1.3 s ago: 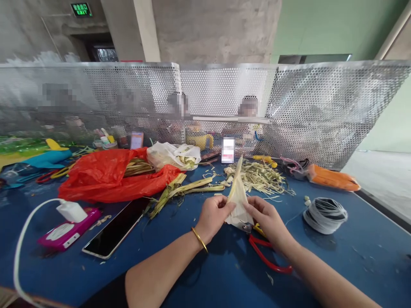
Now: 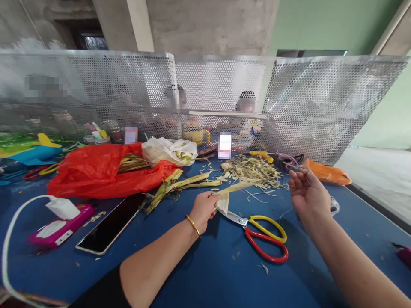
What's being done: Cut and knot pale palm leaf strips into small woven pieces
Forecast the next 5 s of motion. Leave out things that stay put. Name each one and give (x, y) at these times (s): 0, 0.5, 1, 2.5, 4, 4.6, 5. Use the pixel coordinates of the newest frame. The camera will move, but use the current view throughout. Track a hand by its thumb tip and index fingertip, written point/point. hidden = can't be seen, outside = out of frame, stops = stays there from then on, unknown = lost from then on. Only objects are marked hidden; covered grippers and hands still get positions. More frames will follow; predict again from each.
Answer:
broad pale palm leaf: (227, 195) (221, 186) (216, 183) (232, 198) (234, 197) (227, 199) (225, 196)
scissors with red and yellow handles: (257, 233) (257, 233) (249, 221) (271, 200) (265, 210) stops
left hand: (223, 195)/(218, 201) (218, 191)/(216, 199) (214, 188)/(210, 195) (233, 201)/(224, 206) (228, 191)/(227, 193) (223, 191)/(220, 200) (237, 203)/(234, 207)
right hand: (304, 171)/(303, 172) (274, 188)/(272, 184) (267, 229)/(252, 213) (258, 190)/(259, 193) (245, 201)/(249, 213) (243, 208)/(246, 214) (239, 210)/(237, 207)

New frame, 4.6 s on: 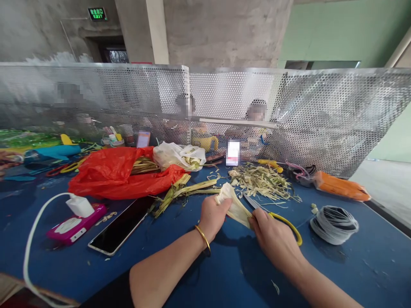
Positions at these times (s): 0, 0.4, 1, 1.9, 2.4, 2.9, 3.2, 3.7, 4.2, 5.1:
broad pale palm leaf: (236, 208) (234, 204) (234, 199) (228, 199) (226, 197) (227, 197) (226, 195) (232, 196) (232, 197) (228, 206)
left hand: (232, 199)/(229, 209) (246, 213)/(243, 218) (252, 211)/(243, 212) (245, 211)/(245, 213) (241, 207)/(239, 209) (237, 197)/(234, 201) (235, 194)/(233, 200) (243, 206)/(241, 210) (242, 207)/(239, 210) (231, 192)/(228, 207)
right hand: (252, 219)/(255, 226) (248, 220)/(246, 217) (250, 223)/(253, 231) (245, 219)/(251, 235) (250, 219)/(252, 228) (244, 224)/(249, 227) (240, 226)/(243, 229) (240, 222)/(244, 236) (244, 221)/(252, 237) (235, 250)/(228, 254)

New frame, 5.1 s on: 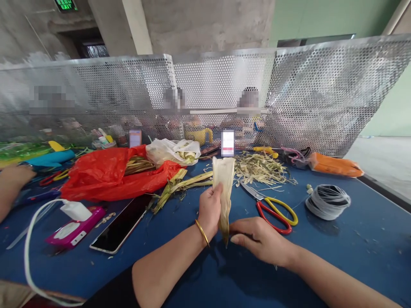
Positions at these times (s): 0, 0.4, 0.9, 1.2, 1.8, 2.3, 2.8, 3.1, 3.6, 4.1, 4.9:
broad pale palm leaf: (224, 195) (237, 202) (235, 201) (234, 199) (244, 236) (242, 246) (240, 248) (240, 249) (241, 252) (237, 250) (237, 252)
left hand: (226, 181)/(224, 196) (236, 192)/(235, 207) (233, 186)/(233, 202) (231, 188)/(231, 202) (248, 200)/(245, 203) (246, 200)/(246, 200) (243, 199)/(244, 203) (244, 200)/(247, 204) (244, 201)/(247, 207) (243, 199)/(245, 205) (241, 201)/(244, 205)
right hand: (232, 235)/(226, 239) (235, 211)/(238, 217) (240, 208)/(245, 218) (241, 207)/(240, 214) (245, 203)/(245, 204) (245, 200)/(249, 208) (246, 201)/(247, 203) (246, 201)/(248, 204) (248, 201)/(250, 206) (244, 203)/(248, 206) (243, 204)/(249, 210)

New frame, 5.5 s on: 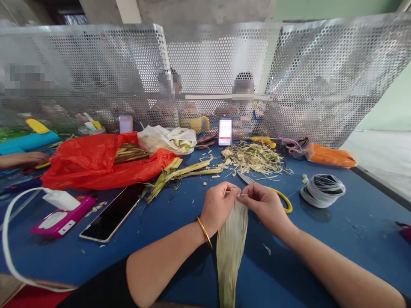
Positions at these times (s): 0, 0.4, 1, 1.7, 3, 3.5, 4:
broad pale palm leaf: (232, 240) (231, 240) (232, 235) (230, 237) (221, 211) (213, 197) (228, 226)
left hand: (237, 190)/(240, 193) (235, 188)/(238, 191) (242, 189)/(238, 195) (239, 189)/(232, 197) (225, 178)/(224, 187) (214, 172)/(216, 180) (244, 191)/(246, 195)
right hand: (238, 196)/(244, 199) (237, 197)/(244, 198) (241, 193)/(247, 198) (242, 198)/(245, 202) (250, 273)/(240, 273) unknown

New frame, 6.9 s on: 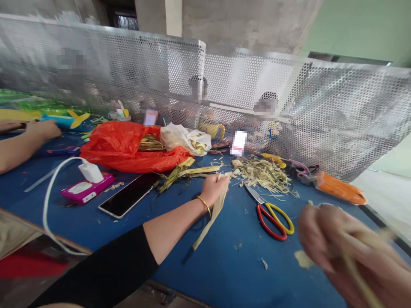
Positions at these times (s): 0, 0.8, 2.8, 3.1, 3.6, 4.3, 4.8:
broad pale palm leaf: (215, 211) (230, 233) (208, 203) (214, 216) (236, 234) (236, 236) (235, 237)
narrow pale leaf strip: hidden (274, 203) (369, 218) (256, 201) (268, 193) stops
narrow pale leaf strip: hidden hidden (296, 265) (220, 289) stops
left hand: (227, 177)/(226, 187) (256, 204)/(246, 209) (218, 172)/(218, 180) (234, 180)/(233, 188) (248, 195)/(246, 200) stops

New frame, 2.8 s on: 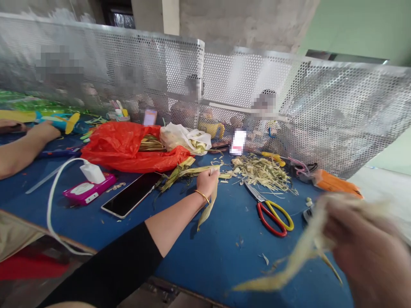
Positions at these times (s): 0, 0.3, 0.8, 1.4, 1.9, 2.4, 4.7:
broad pale palm leaf: (210, 202) (216, 214) (238, 231) (238, 233) (237, 234) (233, 226) (215, 200)
narrow pale leaf strip: (366, 214) (257, 199) (269, 191) (268, 193) (268, 194) (274, 195) hidden
narrow pale leaf strip: (297, 259) (223, 283) stops
left hand: (219, 171)/(219, 179) (235, 179)/(234, 187) (249, 193)/(247, 198) (247, 192)/(247, 199) (247, 191)/(245, 199) (249, 191)/(246, 201) (220, 166)/(221, 174)
right hand: (310, 205)/(305, 211) (243, 202)/(248, 206) (251, 191)/(250, 196) (248, 194)/(249, 198) (249, 194)/(250, 199) (254, 195)/(253, 198) unknown

